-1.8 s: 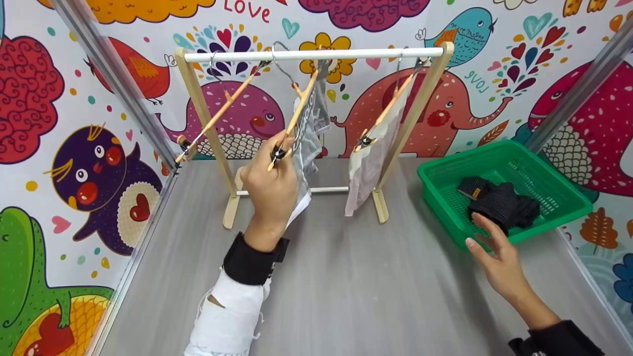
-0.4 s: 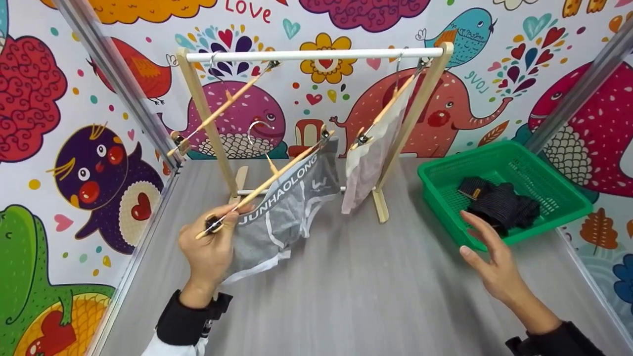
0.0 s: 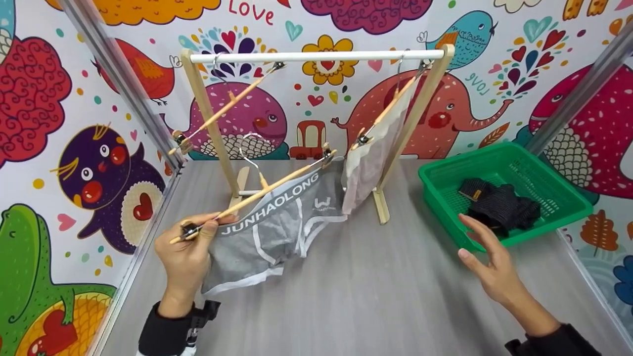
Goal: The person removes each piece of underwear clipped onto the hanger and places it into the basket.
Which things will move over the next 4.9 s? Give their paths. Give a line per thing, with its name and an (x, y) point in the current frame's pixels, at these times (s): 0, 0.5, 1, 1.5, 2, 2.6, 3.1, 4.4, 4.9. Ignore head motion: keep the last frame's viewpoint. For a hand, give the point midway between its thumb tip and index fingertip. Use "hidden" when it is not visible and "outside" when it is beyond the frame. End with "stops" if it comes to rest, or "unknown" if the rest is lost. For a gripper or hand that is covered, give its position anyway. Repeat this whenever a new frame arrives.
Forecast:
gray boxer briefs: (275, 227) (273, 242) (295, 260) (320, 268) (346, 277) (362, 282) (369, 282) (386, 268) (383, 263)
wooden clip hanger: (261, 193) (261, 210) (292, 224) (323, 234) (350, 244) (375, 253) (384, 252) (393, 243) (390, 238)
left hand: (218, 223) (209, 236) (240, 246) (272, 250) (299, 256) (324, 262) (331, 257) (330, 246) (327, 240)
right hand: (462, 238) (460, 238) (456, 237) (446, 236) (432, 242) (413, 260) (422, 263) (436, 254) (433, 251)

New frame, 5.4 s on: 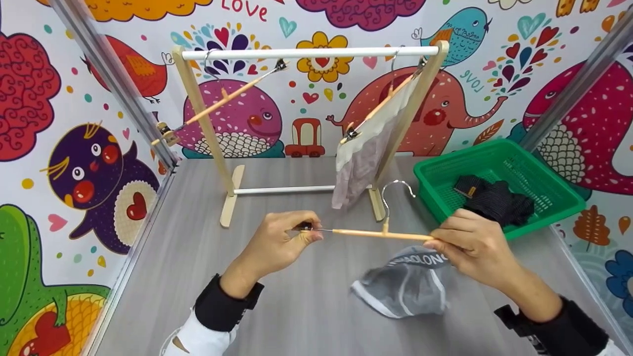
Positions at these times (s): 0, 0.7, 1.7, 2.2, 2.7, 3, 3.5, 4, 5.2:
wooden clip hanger: (385, 234) (382, 239) (377, 243) (375, 243) (368, 242) (366, 241) (363, 242) (362, 239) (327, 230)
left hand: (322, 237) (332, 239) (337, 252) (334, 250) (327, 251) (325, 252) (320, 254) (318, 253) (287, 249)

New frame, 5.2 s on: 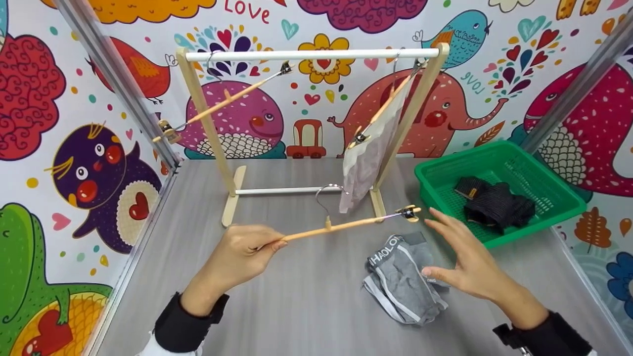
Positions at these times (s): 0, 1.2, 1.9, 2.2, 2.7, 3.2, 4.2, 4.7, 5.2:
gray boxer briefs: (404, 280) (404, 280) (394, 277) (396, 277) (395, 281) (396, 283) (409, 278) (419, 265) (427, 254)
wooden clip hanger: (328, 229) (291, 221) (271, 219) (264, 214) (260, 204) (269, 187) (281, 157) (289, 144) (292, 125)
left hand: (288, 249) (250, 246) (233, 246) (228, 244) (226, 236) (237, 224) (254, 194) (263, 182) (269, 163)
right hand: (422, 248) (400, 275) (394, 282) (393, 287) (395, 291) (399, 288) (418, 275) (427, 263) (438, 253)

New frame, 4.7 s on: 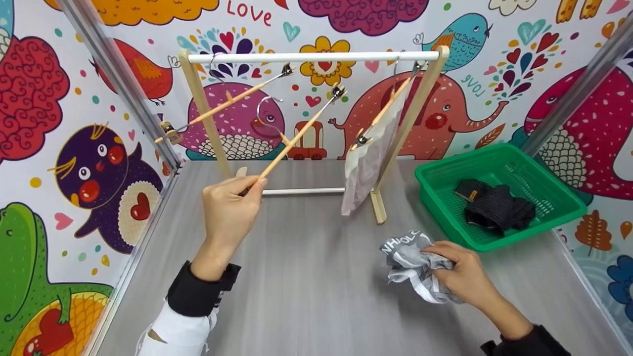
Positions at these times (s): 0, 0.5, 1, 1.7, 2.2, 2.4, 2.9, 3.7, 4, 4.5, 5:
gray boxer briefs: (418, 266) (427, 255) (439, 246) (455, 227) (468, 218) (474, 214) (490, 198) (494, 189) (501, 181) (504, 176) (498, 174)
wooden clip hanger: (290, 145) (293, 127) (298, 108) (309, 92) (311, 100) (308, 103) (304, 102) (295, 101) stops
left hand: (264, 182) (270, 163) (276, 142) (287, 123) (292, 127) (291, 129) (282, 135) (278, 154) (276, 152) (274, 165) (272, 176)
right hand: (427, 265) (437, 254) (452, 245) (467, 225) (480, 214) (488, 209) (505, 195) (511, 185) (517, 177) (521, 165) (513, 161)

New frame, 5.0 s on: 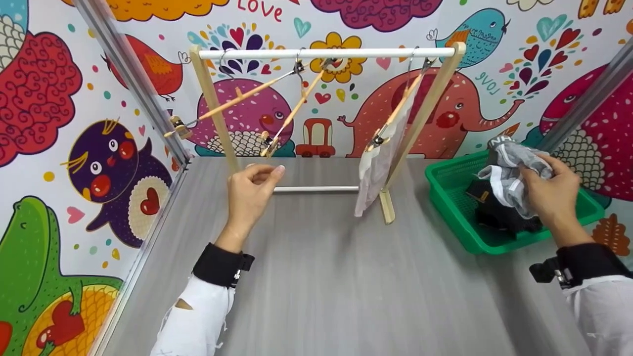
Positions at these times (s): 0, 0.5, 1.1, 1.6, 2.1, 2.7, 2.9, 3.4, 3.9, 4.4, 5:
gray boxer briefs: (514, 175) (496, 208) stops
wooden clip hanger: (402, 104) (402, 104) (402, 104) (402, 104) (402, 104) (402, 104) (402, 104) (401, 102) (399, 106) (397, 105) (382, 98)
left hand: (281, 174) (284, 182) (300, 190) (318, 193) (331, 178) (353, 154) (362, 145) (376, 130) (377, 123) (381, 119) (365, 118)
right hand: (528, 162) (532, 165) (535, 170) (525, 174) (514, 184) (507, 197) (503, 202) (496, 209) (497, 214) stops

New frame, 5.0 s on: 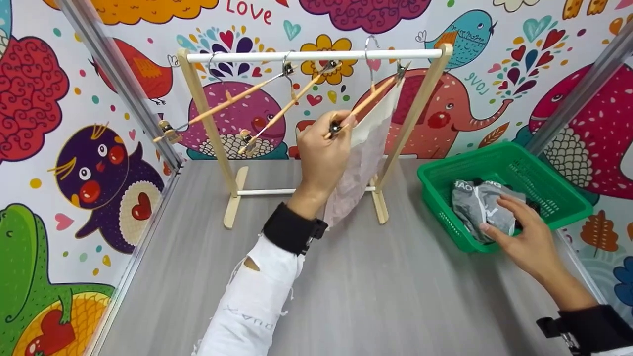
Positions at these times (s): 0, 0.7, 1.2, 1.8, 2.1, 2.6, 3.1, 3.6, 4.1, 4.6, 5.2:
pale pink underwear: (360, 161) (344, 188) (328, 205) (346, 241) (349, 244) (362, 250) (379, 263) (387, 268) stops
wooden clip hanger: (370, 100) (349, 131) (341, 152) (352, 185) (358, 192) (380, 207) (402, 223) (415, 231) stops
left hand: (354, 120) (324, 160) (305, 182) (301, 203) (306, 208) (326, 215) (348, 229) (360, 236) (355, 236) (349, 237) (345, 231)
right hand: (489, 217) (486, 219) (485, 220) (480, 219) (478, 215) (473, 217) (462, 224) (453, 242) stops

